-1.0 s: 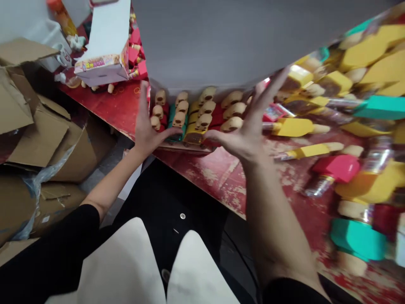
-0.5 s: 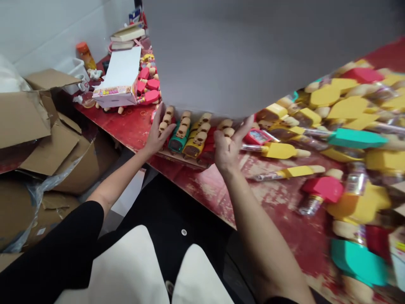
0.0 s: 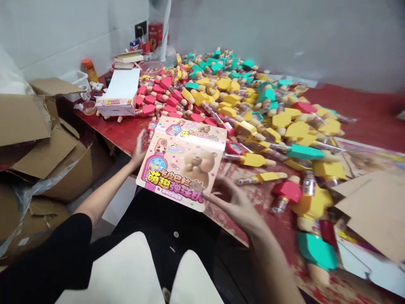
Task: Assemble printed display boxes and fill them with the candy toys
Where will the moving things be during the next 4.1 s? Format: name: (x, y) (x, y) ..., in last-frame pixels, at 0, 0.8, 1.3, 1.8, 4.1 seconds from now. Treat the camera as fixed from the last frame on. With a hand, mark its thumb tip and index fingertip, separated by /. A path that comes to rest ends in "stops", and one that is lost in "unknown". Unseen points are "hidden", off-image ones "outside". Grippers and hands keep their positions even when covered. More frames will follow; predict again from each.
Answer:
printed display box filled with candy toys: (184, 159) (195, 139) (199, 138) (201, 136) hidden
right hand: (205, 187)/(212, 173) (212, 161)/(210, 163) (212, 161)/(211, 164) (205, 147)/(222, 122) outside

